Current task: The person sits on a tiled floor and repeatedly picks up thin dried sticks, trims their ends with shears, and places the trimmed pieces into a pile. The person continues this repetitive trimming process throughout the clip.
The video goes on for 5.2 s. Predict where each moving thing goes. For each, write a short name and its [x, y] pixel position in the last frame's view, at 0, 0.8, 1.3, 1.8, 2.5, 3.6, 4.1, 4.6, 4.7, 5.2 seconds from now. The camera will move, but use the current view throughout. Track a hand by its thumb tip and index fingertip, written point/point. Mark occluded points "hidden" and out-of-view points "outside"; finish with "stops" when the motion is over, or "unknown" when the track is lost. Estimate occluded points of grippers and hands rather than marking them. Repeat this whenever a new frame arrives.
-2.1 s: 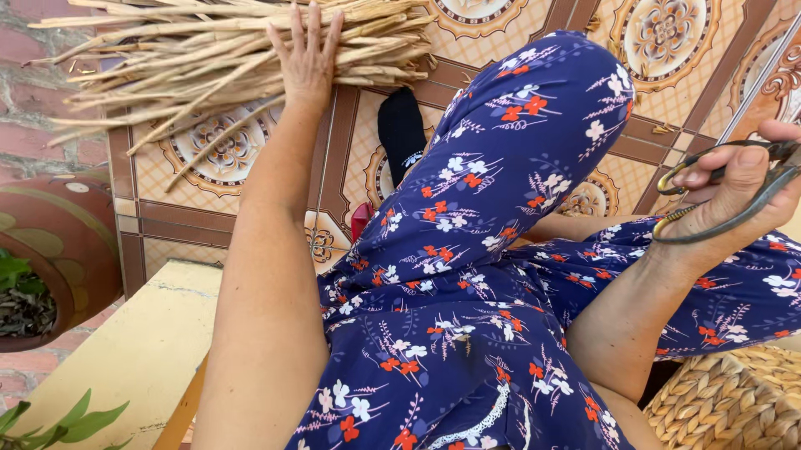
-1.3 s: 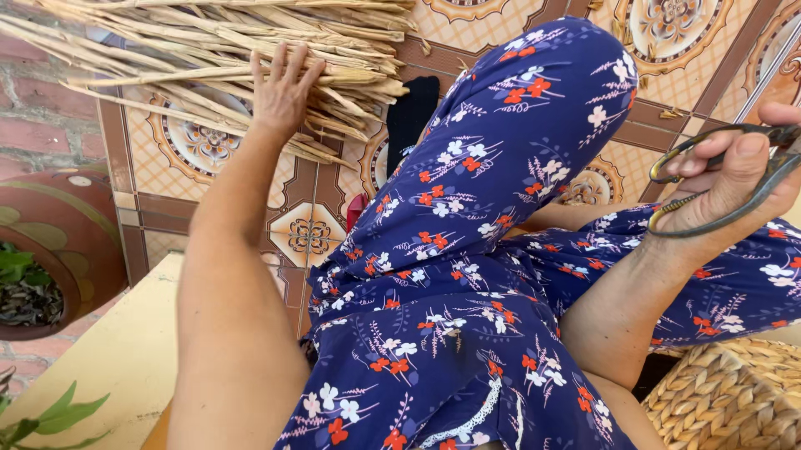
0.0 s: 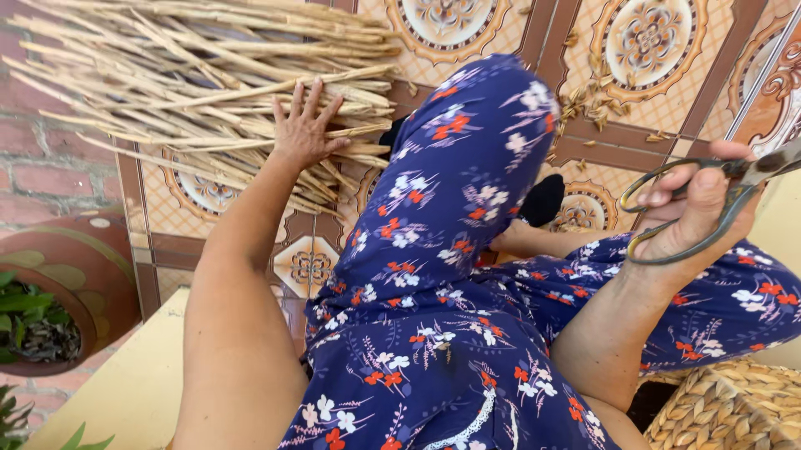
metal shears: [732, 181] [713, 128] [691, 117] [693, 125] [716, 157] outside [776, 222] [779, 230] [760, 217] [709, 197]
large pile of pale dried sticks: [219, 94] [193, 56] stops
left hand: [349, 138]/[339, 94] outside unknown
right hand: [708, 178]/[717, 160] [668, 135]/[676, 126] [650, 125]/[662, 114] [653, 131]/[664, 123] [670, 158]/[682, 146] [799, 225]/outside [701, 206]/[766, 205] [702, 225]/[767, 202] [697, 213]/[746, 190] [640, 207]/[732, 185]

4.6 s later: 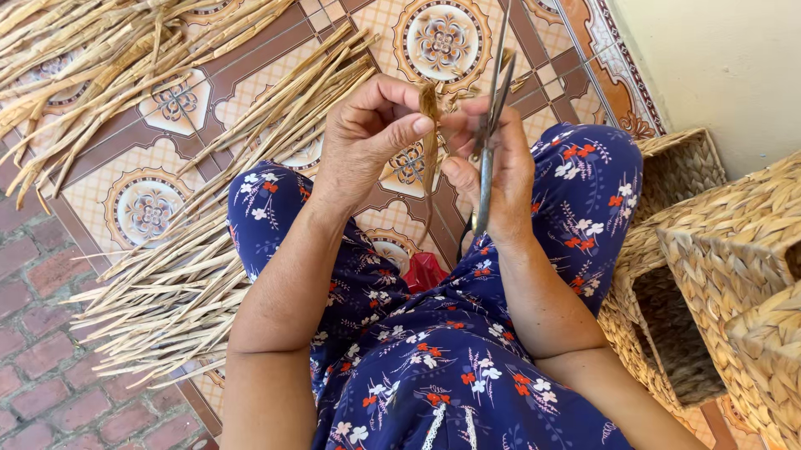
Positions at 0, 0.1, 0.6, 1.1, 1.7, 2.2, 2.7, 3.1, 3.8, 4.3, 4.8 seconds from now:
metal shears: [489, 127] [483, 126] [446, 141] [444, 141] [465, 138] [522, 100] [518, 94] [489, 85] [494, 90] [566, 101] [502, 132]
dried stick: [429, 150] [424, 143] [420, 150] [414, 164] [396, 151] [230, 206] [150, 232] [149, 226] stops
dried stick: hidden hidden hidden hidden hidden hidden hidden [289, 134] [396, 68] [473, 134] [441, 153]
left hand: [426, 123]/[423, 107] [420, 119]/[413, 102] [416, 125]/[414, 106] [417, 126]/[412, 112] [392, 95]/[388, 92] unknown
right hand: [439, 165]/[468, 118] [438, 159]/[465, 117] [415, 181]/[450, 124] [410, 181]/[444, 126] [425, 168]/[449, 131] [486, 130]/[497, 104] [490, 120]/[497, 101] [460, 116]/[472, 94] [460, 115]/[472, 91] [488, 131]/[533, 94] [438, 165]/[475, 121]

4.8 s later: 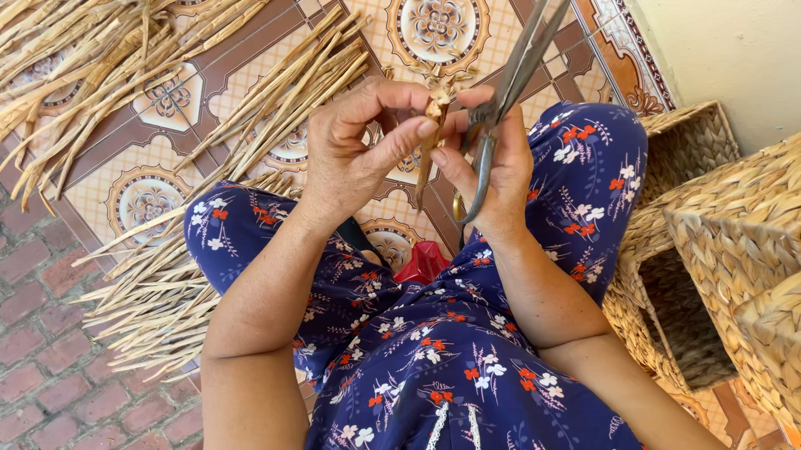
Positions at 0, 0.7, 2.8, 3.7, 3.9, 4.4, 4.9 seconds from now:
metal shears: [494, 115] [435, 130] [509, 95] [486, 62] [491, 60] [547, 69] [480, 110]
dried stick: [431, 140] [412, 151] [103, 275] hidden hidden hidden hidden
dried stick: hidden hidden hidden hidden [320, 70] [458, 79] [427, 135]
left hand: [428, 124]/[426, 99] [403, 121]/[402, 99] [235, 175]/[225, 165] [328, 120]/[326, 109] [341, 91]/[336, 88] [432, 129]/[435, 116] [420, 107]/[416, 69]
right hand: [429, 153]/[465, 104] [402, 178]/[439, 110] [466, 125]/[485, 95] [459, 92]/[467, 73] [461, 92]/[470, 71] [484, 108]/[515, 68] [427, 140]/[458, 97]

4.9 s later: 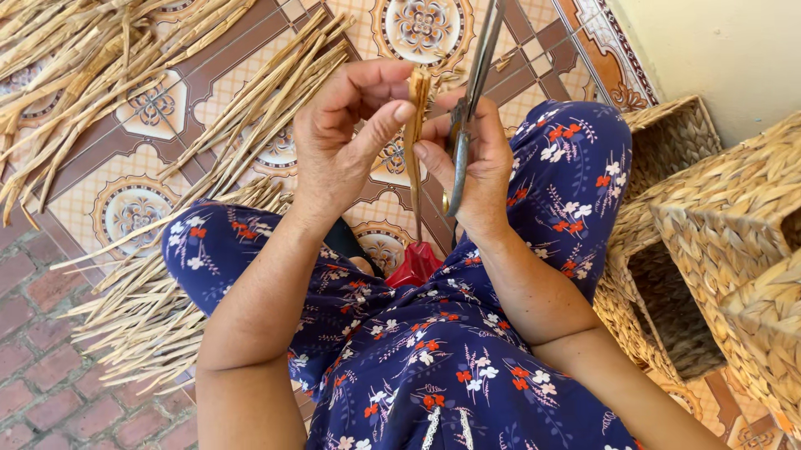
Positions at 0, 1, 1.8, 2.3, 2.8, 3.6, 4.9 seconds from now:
metal shears: [467, 112] [434, 128] [435, 136] [467, 119] [518, 84] [459, 76] [466, 91]
dried stick: [414, 144] [403, 152] [402, 157] [362, 120] [241, 190] [141, 248] [141, 248]
dried stick: hidden hidden hidden hidden hidden [285, 98] [419, 130]
left hand: [407, 112]/[403, 75] [404, 116]/[397, 101] [402, 114]/[393, 103] [343, 84]/[328, 81] unknown
right hand: [416, 144]/[445, 101] [397, 169]/[436, 106] [398, 178]/[434, 117] [425, 154]/[449, 102] [488, 122]/[496, 85] [438, 106]/[442, 87] [421, 148]/[440, 96]

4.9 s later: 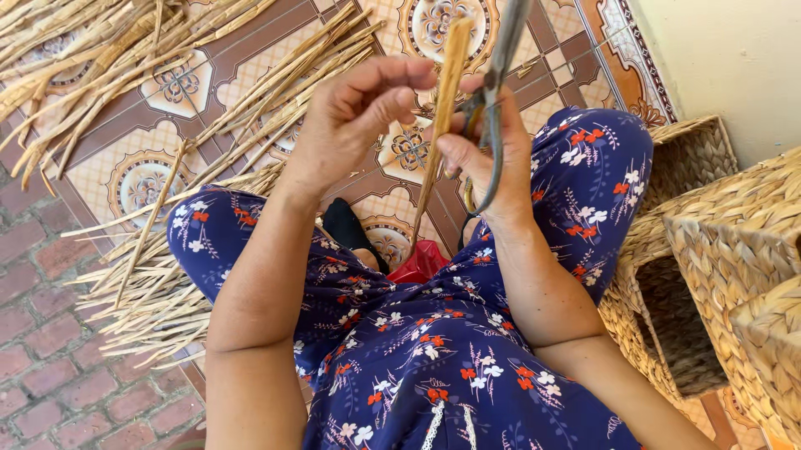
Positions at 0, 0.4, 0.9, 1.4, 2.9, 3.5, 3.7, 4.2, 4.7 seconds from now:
metal shears: [492, 85] [475, 101] [488, 108] [462, 121] [456, 130] [514, 103] [519, 92] [515, 115] [543, 105]
dried stick: [442, 119] [430, 129] [443, 124] [428, 130] [425, 148] [305, 171] [274, 177] [215, 188] [221, 186]
left hand: [413, 104]/[427, 76] [421, 105]/[426, 82] [441, 111]/[430, 81] [418, 101]/[419, 86] [421, 100]/[422, 87] [68, 114]/[74, 135] unknown
right hand: [441, 137]/[465, 88] [428, 148]/[454, 95] [432, 142]/[471, 91] [421, 174]/[467, 104] [419, 169]/[452, 109] [472, 124]/[497, 91] [478, 118]/[505, 87] [492, 107]/[511, 92] [536, 71]/[533, 81]

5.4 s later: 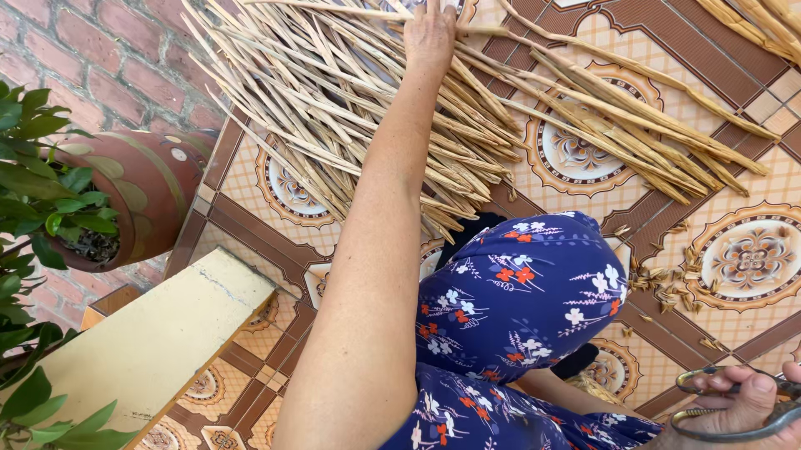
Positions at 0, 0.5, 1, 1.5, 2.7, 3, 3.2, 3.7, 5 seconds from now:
metal shears: [745, 402] [744, 405] outside outside outside outside outside outside outside
dried stick: [376, 15] [439, 39] [391, 15] [391, 15] hidden hidden hidden hidden hidden
dried stick: hidden hidden hidden [590, 121] outside outside outside outside outside
left hand: [447, 23]/[447, 1] [449, 72]/[452, 65] [563, 118]/[573, 111] [594, 129]/[597, 124] outside outside outside outside outside
right hand: [758, 389]/[785, 382] [760, 397]/[758, 390] [758, 432]/[778, 430] [746, 443]/[767, 438] outside outside outside outside outside

